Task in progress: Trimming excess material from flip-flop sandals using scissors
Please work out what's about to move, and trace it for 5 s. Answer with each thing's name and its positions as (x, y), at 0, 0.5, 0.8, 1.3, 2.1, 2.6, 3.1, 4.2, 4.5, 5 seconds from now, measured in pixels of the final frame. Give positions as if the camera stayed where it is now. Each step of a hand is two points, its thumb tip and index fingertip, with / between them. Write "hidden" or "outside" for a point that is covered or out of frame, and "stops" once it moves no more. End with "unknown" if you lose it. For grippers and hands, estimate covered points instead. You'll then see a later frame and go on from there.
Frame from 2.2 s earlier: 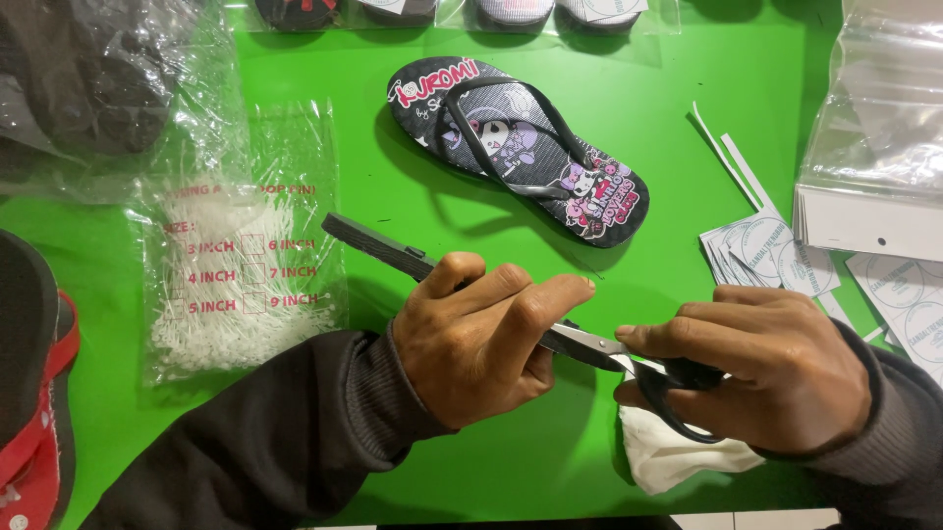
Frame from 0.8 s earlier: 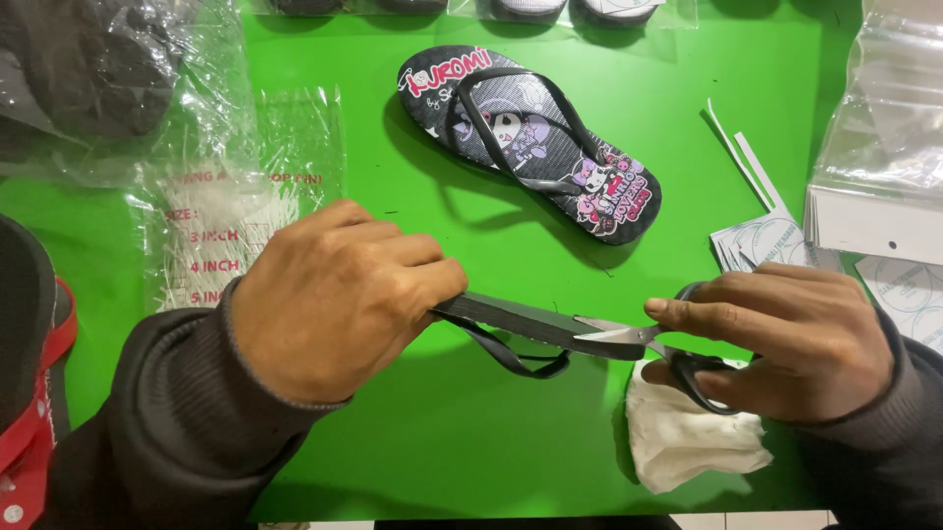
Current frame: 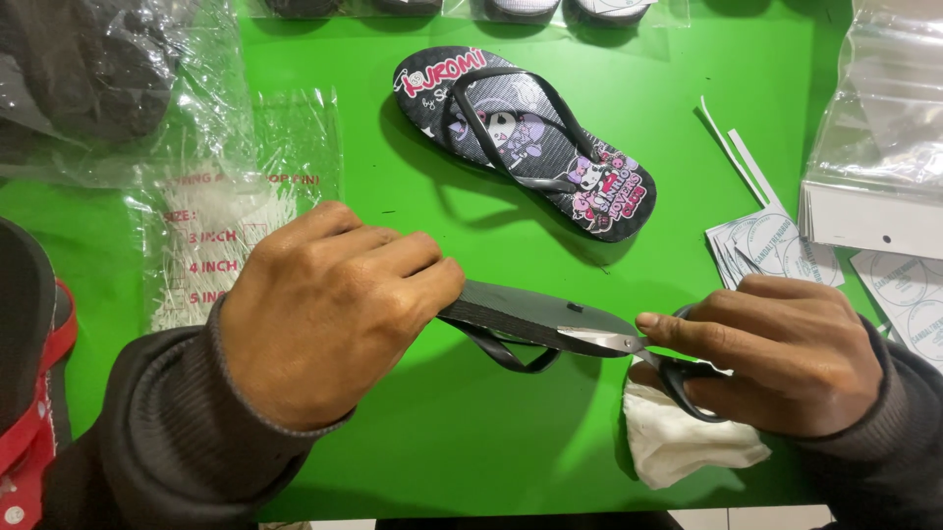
black Kuromi flip-flop: (479, 305) (489, 288) stops
black-handled scissors: (641, 349) (643, 343) (642, 343) (652, 341) (639, 338) (643, 337) (633, 341) (630, 340) stops
left hand: (402, 254)/(405, 309) (426, 238)/(427, 288) (435, 242)/(432, 293) (428, 242)/(433, 293) (430, 241)/(431, 290) (428, 241)/(429, 293) (427, 245)/(432, 295) (439, 249)/(438, 294) (435, 249)/(436, 297) (429, 245)/(433, 295)
right hand: (671, 364)/(646, 321) (650, 376)/(642, 316) (659, 357)/(640, 317) (643, 367)/(663, 316) (644, 357)/(642, 312) (649, 360)/(647, 311) (635, 365)/(635, 313) (637, 365)/(634, 314) (628, 365)/(633, 314) (630, 357)/(632, 310)

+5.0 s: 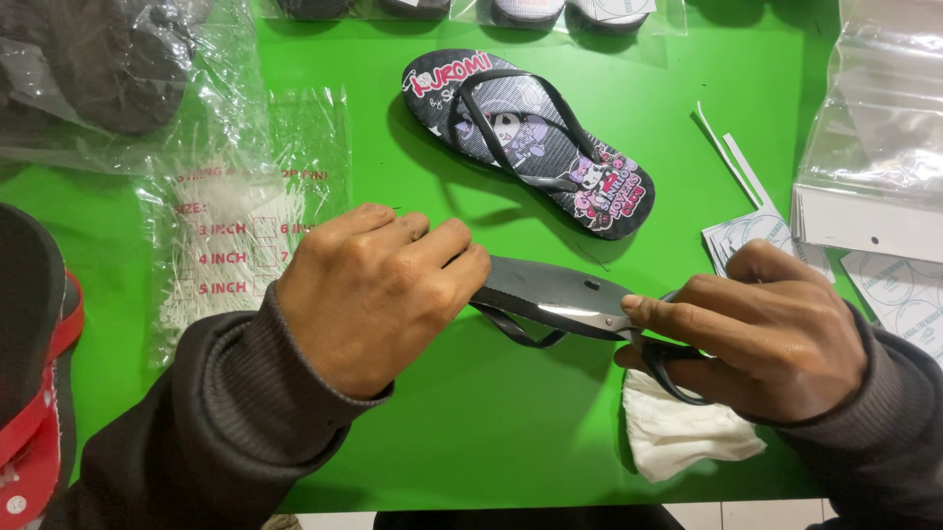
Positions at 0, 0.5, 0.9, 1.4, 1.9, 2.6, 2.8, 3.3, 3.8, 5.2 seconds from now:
black-handled scissors: (626, 328) (624, 329) (636, 330) (612, 326) (618, 326) (616, 323) (615, 324) (607, 322) stops
left hand: (438, 237)/(442, 286) (441, 248)/(445, 289) (448, 250)/(449, 288) (450, 250)/(451, 289) (451, 253)/(455, 290) (450, 251)/(451, 289) (447, 249)/(451, 291) (457, 260)/(458, 289) (452, 258)/(459, 290) (466, 268)/(465, 293)
right hand: (632, 348)/(634, 302) (623, 361)/(627, 303) (645, 362)/(646, 307) (612, 357)/(620, 304) (620, 355)/(629, 300) (623, 347)/(623, 308) (615, 357)/(621, 304) (605, 348)/(618, 306) stops

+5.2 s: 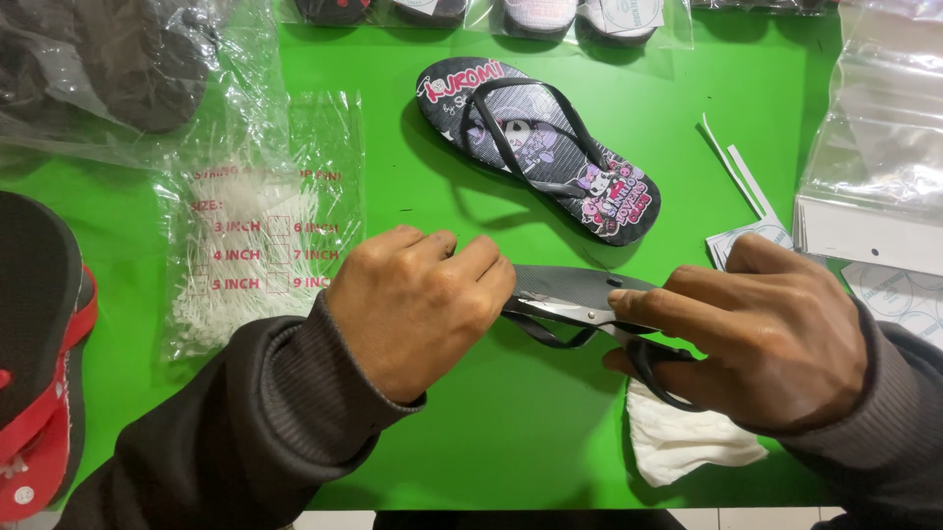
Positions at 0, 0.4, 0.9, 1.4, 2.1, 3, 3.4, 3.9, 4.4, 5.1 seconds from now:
black-handled scissors: (610, 321) (609, 322) (605, 320) (602, 320) (601, 319) (631, 326) (630, 328) stops
right hand: (616, 344)/(623, 307) (628, 336)/(620, 307) (621, 339)/(618, 303) (611, 344)/(617, 306) (606, 343)/(613, 304) (657, 346)/(644, 307) (651, 341)/(642, 305) (640, 346)/(640, 308) stops

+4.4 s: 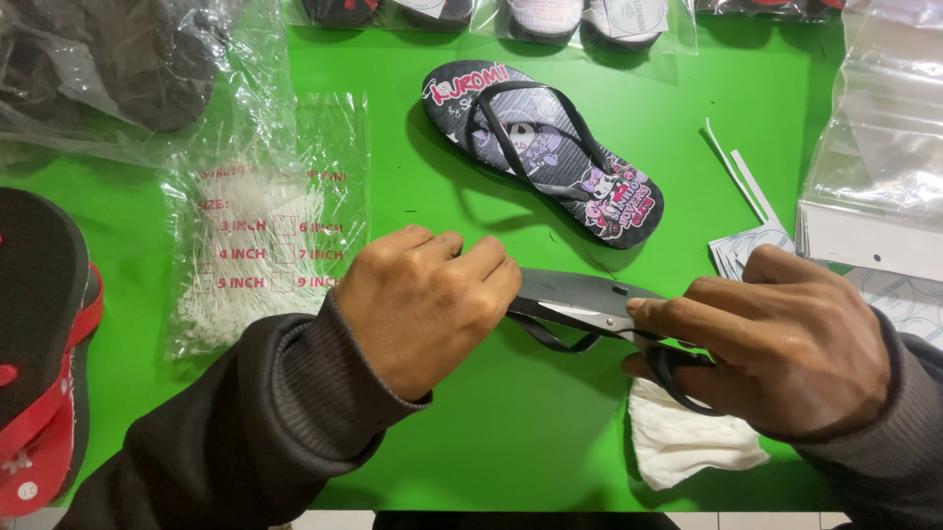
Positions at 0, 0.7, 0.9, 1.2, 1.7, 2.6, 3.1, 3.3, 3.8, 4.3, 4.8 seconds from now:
black Kuromi flip-flop: (532, 289) (531, 288) (534, 287) (533, 287) (533, 287) (520, 280) (588, 283) (579, 315) (577, 312) (558, 360) (558, 402)
black-handled scissors: (628, 328) (626, 327) (620, 325) (625, 325) (622, 324) (678, 273) (807, 207) (760, 227) (732, 246) (715, 303) (705, 346)
left hand: (477, 267)/(481, 298) (477, 269)/(480, 297) (476, 269)/(482, 300) (475, 269)/(481, 300) (478, 270)/(481, 297) (513, 315)/(474, 281) (537, 273)/(529, 274) (564, 303)/(554, 279) (597, 382)/(584, 210) (619, 382)/(608, 290) (613, 356)/(575, 331)
right hand: (643, 351)/(642, 313) (642, 345)/(642, 312) (632, 349)/(633, 310) (637, 351)/(639, 309) (639, 342)/(635, 306) (660, 329)/(677, 253) (739, 257)/(744, 209) (704, 254)/(709, 229) (683, 282)/(703, 264) (655, 338)/(672, 287) (645, 375)/(662, 325)

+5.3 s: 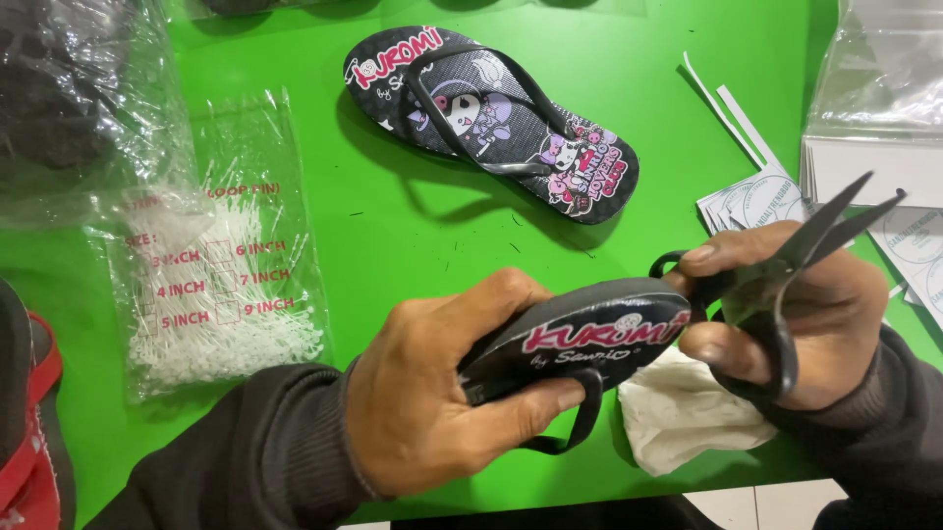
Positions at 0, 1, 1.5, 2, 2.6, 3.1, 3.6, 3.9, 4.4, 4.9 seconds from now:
black Kuromi flip-flop: (545, 350) (425, 245) (422, 243) (425, 241) (430, 241) (430, 237) (433, 234) stops
black-handled scissors: (774, 280) (621, 279) (604, 298) (612, 367) (597, 380) (599, 361) (584, 333) (571, 322) (565, 324) (564, 331)
left hand: (570, 394)/(561, 330) (520, 407)/(489, 326) (502, 318)/(501, 316) (483, 342)/(486, 338) (483, 345)/(484, 352) (477, 337)/(481, 351) (473, 341)/(477, 354) (470, 338)/(479, 351) (480, 340)/(473, 356) (472, 362)/(469, 360)
right hand: (692, 338)/(705, 260) (622, 340)/(613, 255) (630, 329)/(607, 272) (623, 417)/(588, 377) (599, 416)/(598, 398) (614, 407)/(584, 373) (598, 373)/(581, 315) (622, 319)/(569, 283) (571, 352)/(601, 319) (571, 333)/(572, 311)

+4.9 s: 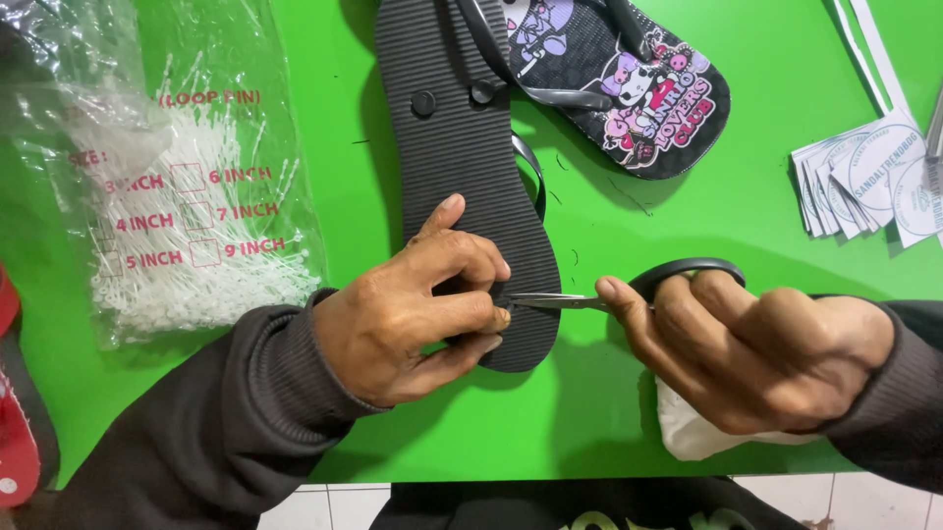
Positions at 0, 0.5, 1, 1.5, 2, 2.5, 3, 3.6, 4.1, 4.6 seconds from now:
black-handled scissors: (614, 303) (606, 307) (598, 309) (598, 312) (604, 320) (616, 298) (617, 295) (607, 308) (597, 308) (588, 309)
left hand: (497, 330)/(494, 328) (488, 332)/(484, 333) (487, 330)/(481, 332) (487, 333)/(484, 335) (487, 336)/(484, 336) (486, 336)/(483, 331) (489, 329)/(486, 325) (481, 322)/(475, 327) (471, 318)/(471, 325) (468, 316)/(471, 321)
right hand: (623, 307)/(627, 280) (626, 316)/(597, 276) (623, 327)/(592, 282) (630, 334)/(596, 292) (633, 373)/(598, 315) (638, 333)/(621, 272) (649, 311)/(625, 252) (645, 302)/(628, 276) (649, 304)/(611, 277) (625, 355)/(598, 289)

